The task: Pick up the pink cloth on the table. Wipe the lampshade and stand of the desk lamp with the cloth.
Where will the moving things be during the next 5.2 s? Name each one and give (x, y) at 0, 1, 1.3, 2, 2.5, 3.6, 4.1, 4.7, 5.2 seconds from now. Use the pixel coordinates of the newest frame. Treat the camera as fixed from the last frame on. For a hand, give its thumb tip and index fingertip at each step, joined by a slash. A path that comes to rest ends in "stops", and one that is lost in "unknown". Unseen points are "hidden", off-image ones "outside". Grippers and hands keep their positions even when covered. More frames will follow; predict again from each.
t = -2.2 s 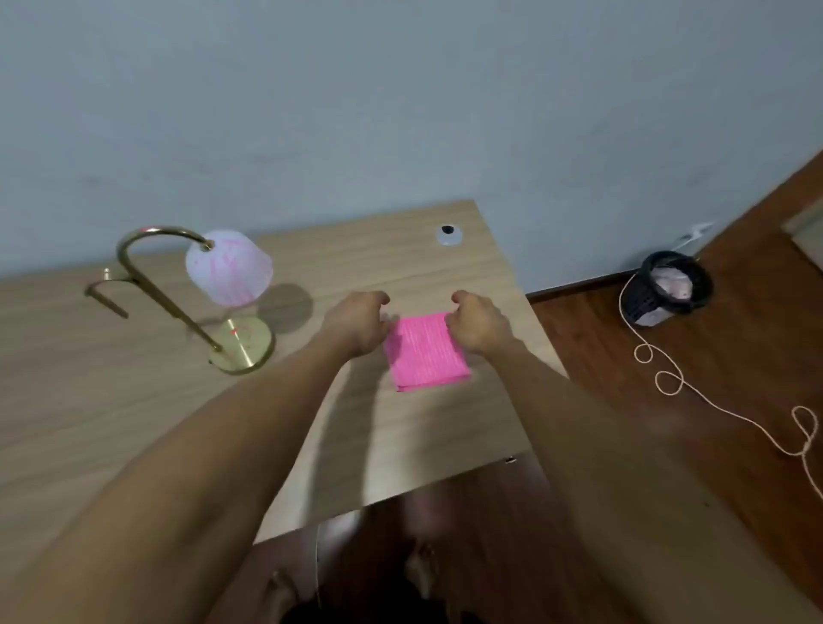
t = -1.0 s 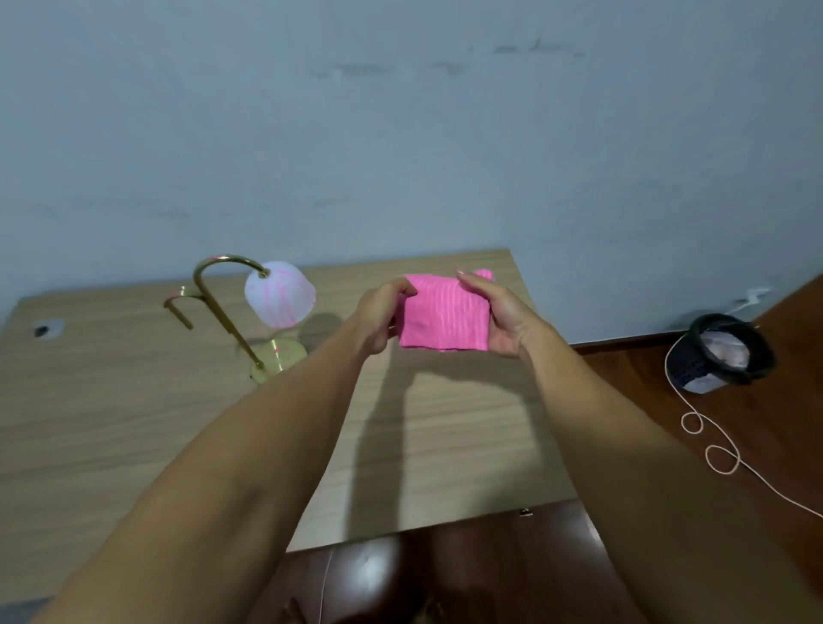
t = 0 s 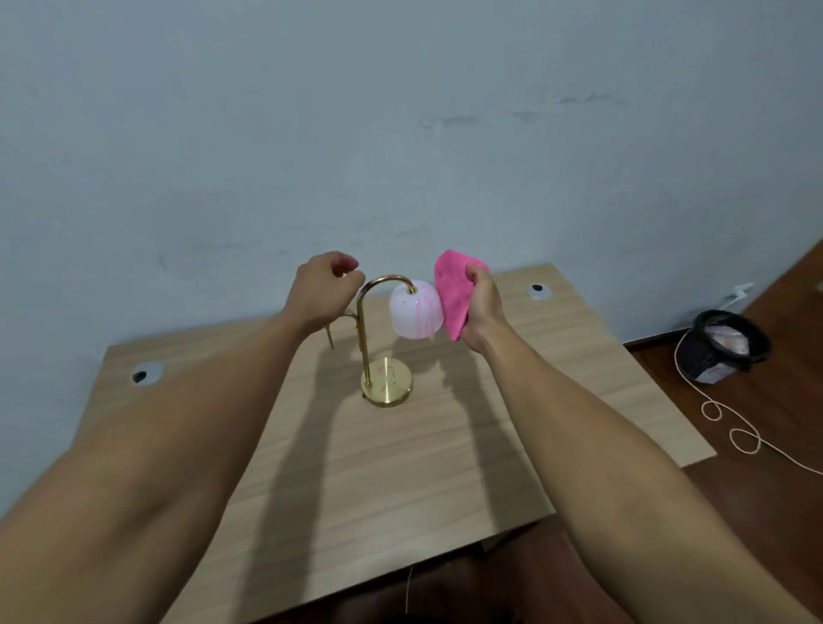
pink cloth: (455, 291) (440, 292) (443, 301) (425, 281) (438, 302) (415, 313) (417, 316) (465, 390) (427, 340)
left hand: (357, 275)/(357, 267) (368, 294)/(367, 306) stops
right hand: (461, 265)/(451, 274) (433, 296)/(423, 280) (434, 299)/(438, 290) (423, 287)/(414, 274) (437, 288)/(419, 287) (393, 340)/(393, 305) (397, 355)/(391, 317) (491, 361)/(471, 371) (403, 355)/(434, 333)

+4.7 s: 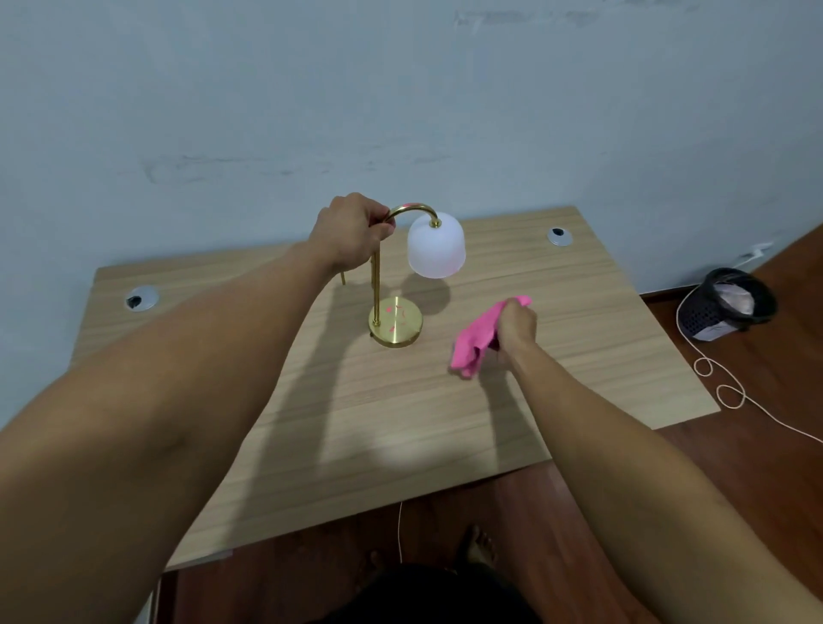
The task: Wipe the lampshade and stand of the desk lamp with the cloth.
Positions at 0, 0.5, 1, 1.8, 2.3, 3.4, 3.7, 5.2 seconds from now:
pink cloth: (482, 335) (449, 280) (481, 262) (486, 243) (407, 215) (420, 225) (417, 234) (350, 253)
left hand: (388, 226)/(390, 237) (388, 227)/(391, 235) (388, 227)/(390, 234) (379, 259)/(331, 202) (352, 277)/(344, 271) (349, 280)/(349, 277) (350, 280)/(350, 277) (331, 295)/(327, 300)
right hand: (512, 306)/(489, 316) (422, 294)/(454, 273) (462, 269)/(461, 266) (490, 220)/(476, 241) (376, 232)/(373, 215) (398, 240)/(402, 206) (389, 267)/(386, 227) (350, 289)/(341, 250)

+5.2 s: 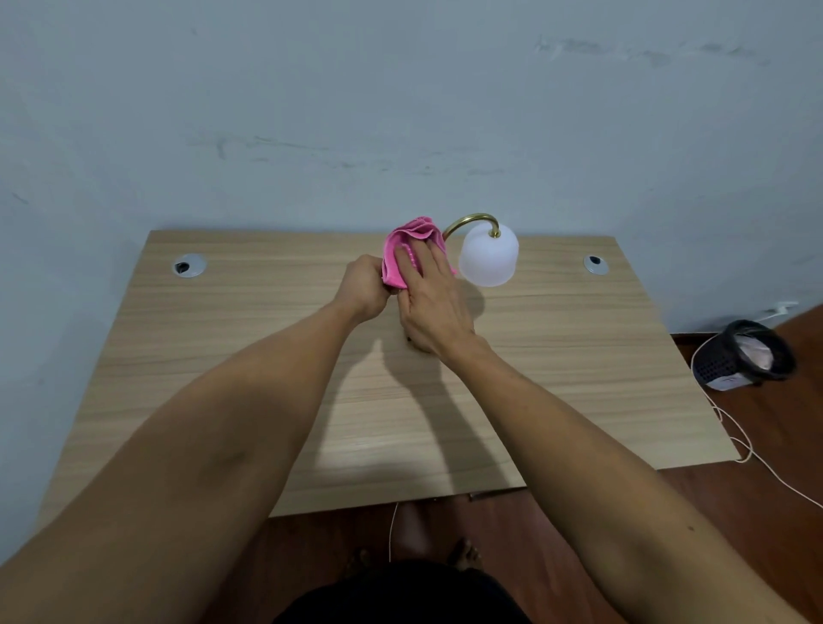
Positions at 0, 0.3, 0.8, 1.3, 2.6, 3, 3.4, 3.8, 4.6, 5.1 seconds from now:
pink cloth: (413, 250) (413, 259) (414, 252) (455, 309) (444, 307) (441, 303) (448, 307) (452, 318) (459, 319) (443, 332)
left hand: (385, 287)/(386, 291) (386, 290)/(388, 296) (393, 287)/(397, 289) (404, 281)/(404, 283) (429, 292)/(426, 296) stops
right hand: (408, 284)/(403, 246) (419, 291)/(408, 253) (419, 280)/(401, 249) (464, 289)/(442, 297) (437, 333)/(417, 316) (431, 320)/(418, 300) (437, 326)/(429, 303) (440, 338)/(428, 321) (439, 339)/(437, 312) (437, 369)/(416, 352)

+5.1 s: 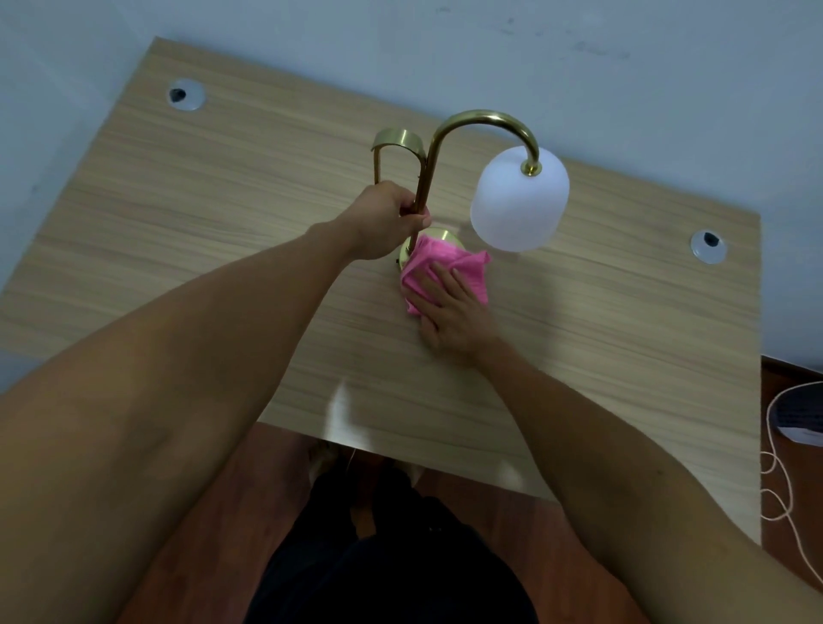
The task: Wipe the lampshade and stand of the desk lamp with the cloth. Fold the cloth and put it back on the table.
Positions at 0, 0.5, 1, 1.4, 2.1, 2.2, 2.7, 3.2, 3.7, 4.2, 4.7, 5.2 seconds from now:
pink cloth: (445, 272) (493, 253) (467, 245) (455, 294) (443, 275) (467, 270) (455, 247) (392, 317) (385, 305) (394, 305) (495, 354) (580, 396)
left hand: (428, 217)/(426, 217) (428, 217)/(425, 219) (427, 215)/(427, 216) (428, 217)/(425, 222) (427, 217)/(425, 221) (427, 216)/(426, 220) (428, 215)/(426, 220) (419, 228)/(421, 222) (350, 256)/(369, 274) (350, 298)/(372, 293) (468, 327)/(458, 317) (560, 369)/(551, 363)
right hand: (419, 314)/(406, 285) (492, 258)/(489, 260) (436, 261)/(438, 230) (417, 309)/(434, 279) (438, 303)/(432, 291) (466, 285)/(455, 280) (433, 275)/(435, 238) (399, 288)/(388, 297) (419, 261)/(408, 271) (439, 259)/(418, 256) (560, 329)/(545, 335) (642, 378)/(628, 378)

